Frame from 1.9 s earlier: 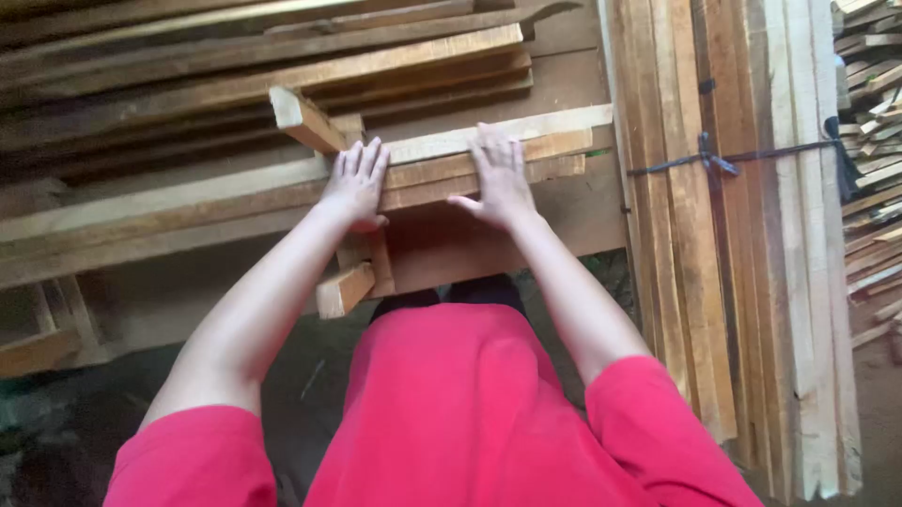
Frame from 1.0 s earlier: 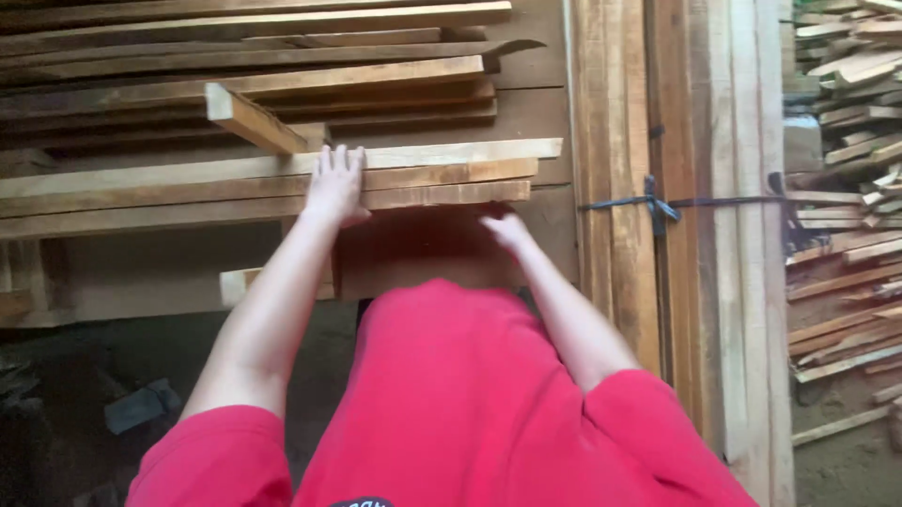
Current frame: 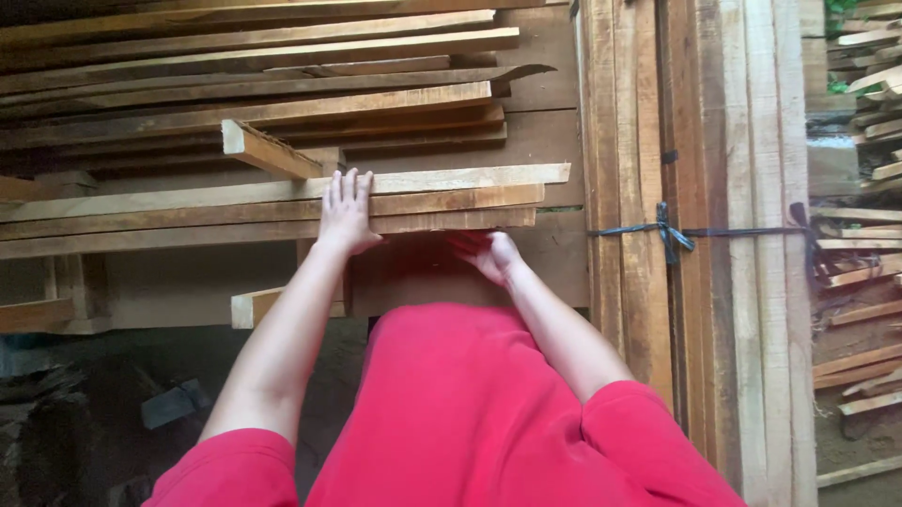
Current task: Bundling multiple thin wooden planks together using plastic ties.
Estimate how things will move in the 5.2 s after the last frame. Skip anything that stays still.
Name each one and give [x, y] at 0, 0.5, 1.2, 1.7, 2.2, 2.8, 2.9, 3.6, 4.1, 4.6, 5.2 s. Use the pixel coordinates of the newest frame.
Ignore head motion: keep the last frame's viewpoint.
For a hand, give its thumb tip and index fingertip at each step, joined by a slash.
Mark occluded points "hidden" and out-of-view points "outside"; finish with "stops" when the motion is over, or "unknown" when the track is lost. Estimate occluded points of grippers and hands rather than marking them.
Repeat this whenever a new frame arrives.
bunch of long thin wooden planks: [261, 211] [262, 205] [270, 214] [284, 211] [267, 214] stops
right hand: [475, 236]/[461, 227] [493, 226]/[455, 223] [482, 235]/[461, 232] [534, 207]/[515, 220] [548, 201]/[540, 212] [514, 208]/[513, 211] [518, 207]/[517, 211] [537, 189]/[537, 217] [518, 198]/[518, 195] [530, 198]/[532, 207] [500, 188]/[506, 203]

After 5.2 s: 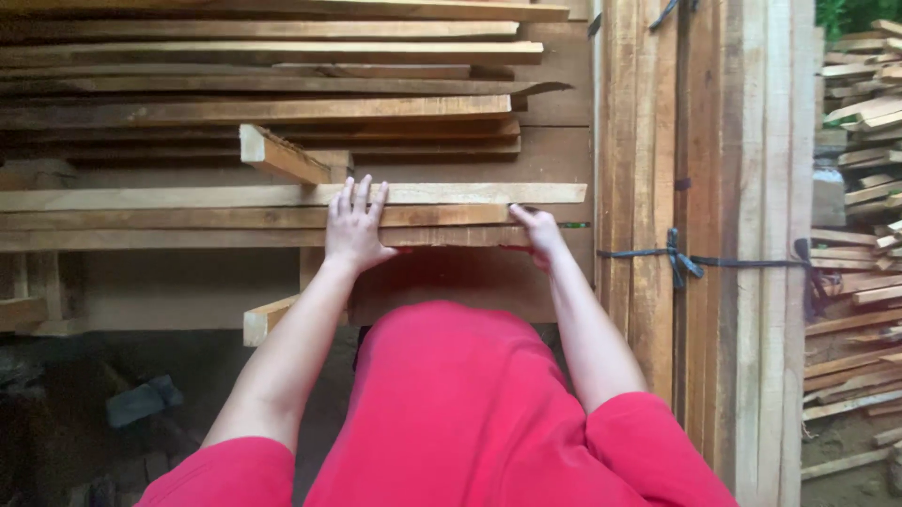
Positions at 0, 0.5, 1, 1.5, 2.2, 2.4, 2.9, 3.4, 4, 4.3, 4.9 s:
bunch of long thin wooden planks: [261, 218] [258, 214] [261, 219] [268, 217] [277, 217] [270, 220] [269, 216] [282, 219] [288, 214] [276, 215] [267, 219]
right hand: [503, 204]/[507, 218] [521, 210]/[532, 216] [498, 221]/[506, 200] [520, 229]/[523, 218] [487, 231]/[512, 217] [512, 207]/[515, 216] [574, 192]/[568, 195] [561, 182]/[557, 187] [529, 187]/[526, 192] [515, 171]/[512, 178] [557, 156]/[522, 178]

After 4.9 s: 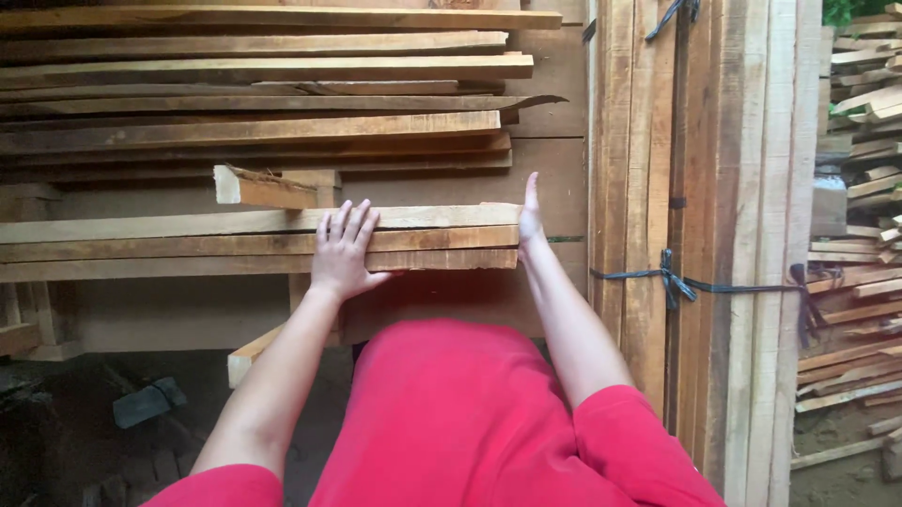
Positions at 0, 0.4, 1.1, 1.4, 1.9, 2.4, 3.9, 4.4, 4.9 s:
bunch of long thin wooden planks: [251, 244] [257, 240] [252, 240] [251, 243] [257, 240] [255, 241] [262, 243] [256, 240] [227, 235]
left hand: [390, 275]/[379, 211] [391, 273]/[381, 209] [391, 275]/[382, 210] [390, 275]/[381, 211] [394, 276]/[390, 215] [401, 274]/[400, 225] [402, 272]/[399, 206] [399, 272]/[398, 203] [396, 261]/[394, 198]
right hand: [550, 175]/[514, 195] [550, 179]/[505, 204] [531, 186]/[498, 201] [514, 191]/[494, 201] [547, 171]/[502, 184] [532, 191]/[499, 193] [503, 211]/[512, 199] [485, 215]/[515, 191] [408, 259]/[413, 214]

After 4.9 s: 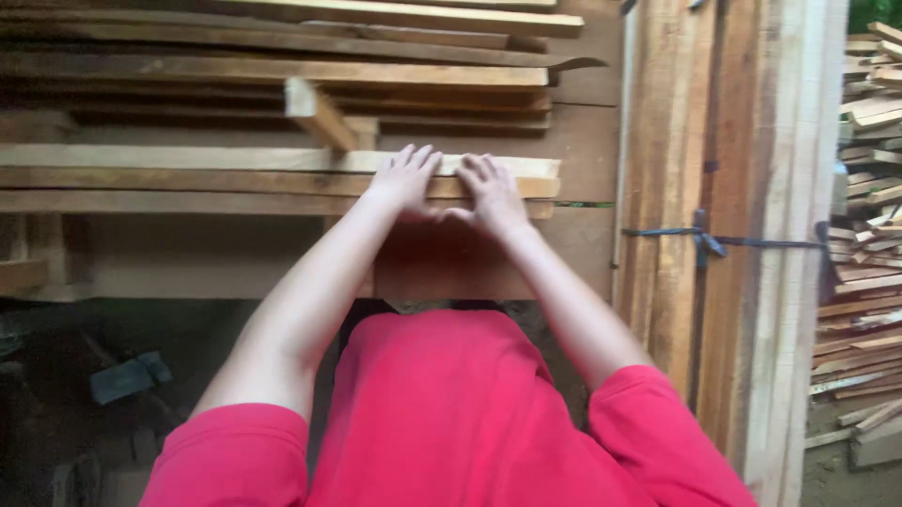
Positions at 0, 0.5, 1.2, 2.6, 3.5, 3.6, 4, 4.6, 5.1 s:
bunch of long thin wooden planks: [268, 182] [202, 186] [158, 187] [147, 202] [193, 200] [194, 207] [169, 190] [171, 192] [183, 198]
left hand: [434, 220]/[434, 157] [231, 227]/[199, 141] [214, 230]/[202, 154] [108, 196]/[159, 204] [157, 196]/[205, 205] [155, 195]/[205, 207] [185, 237]/[190, 224] [208, 237]/[196, 205] [203, 195]/[230, 207]
right hand: [449, 217]/[456, 172] [459, 217]/[463, 171] [216, 217]/[218, 153] [142, 198]/[200, 182] [199, 199]/[243, 189] [197, 197]/[236, 182] [217, 239]/[211, 152] [196, 209]/[227, 166] [177, 188]/[236, 185]

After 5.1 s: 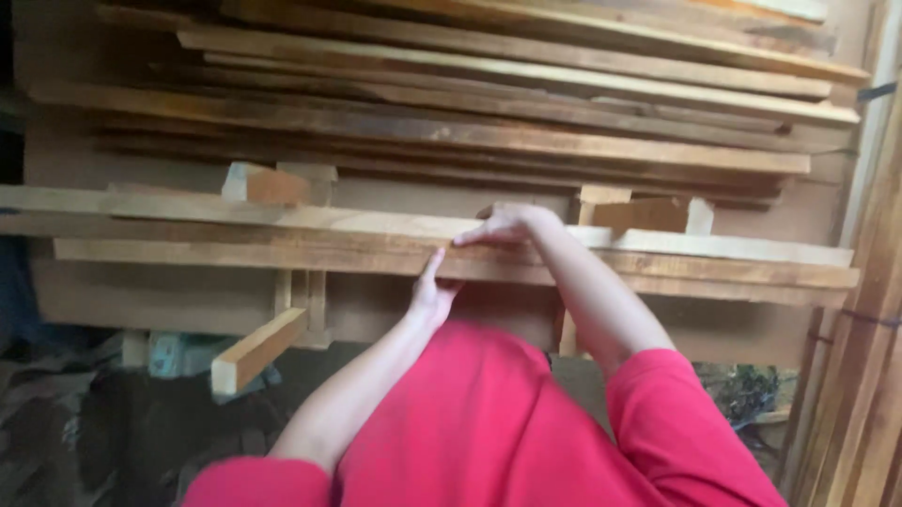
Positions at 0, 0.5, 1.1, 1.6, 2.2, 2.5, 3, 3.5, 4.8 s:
bunch of long thin wooden planks: [423, 245] [426, 243] [423, 241] [426, 240] [420, 228] [430, 233] [438, 248] [444, 242] [422, 247]
left hand: [444, 243]/[445, 249] [431, 242]/[435, 247] [431, 276]/[441, 203] [432, 275]/[442, 207] [425, 247]/[445, 212] [417, 255]/[446, 213] [419, 270]/[441, 209] [422, 274]/[443, 209] [427, 279]/[445, 219]
right hand: [456, 246]/[477, 235] [450, 243]/[470, 231] [483, 284]/[491, 208] [484, 284]/[490, 212] [495, 258]/[489, 215] [500, 273]/[491, 212] [501, 283]/[518, 214] [503, 283]/[517, 210] [502, 289]/[516, 217]

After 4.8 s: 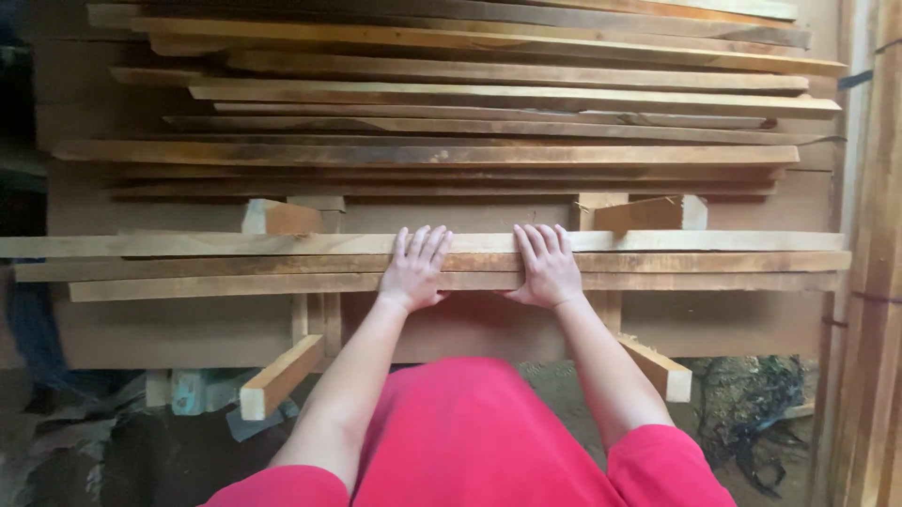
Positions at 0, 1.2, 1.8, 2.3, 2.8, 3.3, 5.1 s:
bunch of long thin wooden planks: [430, 262] [367, 268] [288, 261] [288, 261] [288, 261] [288, 261] [334, 240]
bunch of black plastic ties: [35, 324] [35, 324] [35, 324] [54, 303] [88, 306] [41, 309] [1, 317]
left hand: [437, 294]/[449, 233] [274, 264]/[262, 233] [121, 314]/[111, 293] [70, 305]/[61, 298] [97, 311]/[94, 308] [80, 325]/[78, 314] [275, 245]/[231, 226]
right hand: [511, 296]/[517, 225] [266, 287]/[271, 272] [123, 289]/[129, 263] [51, 313]/[58, 302] [66, 327]/[74, 316] [106, 314]/[115, 296] [298, 188]/[273, 185]

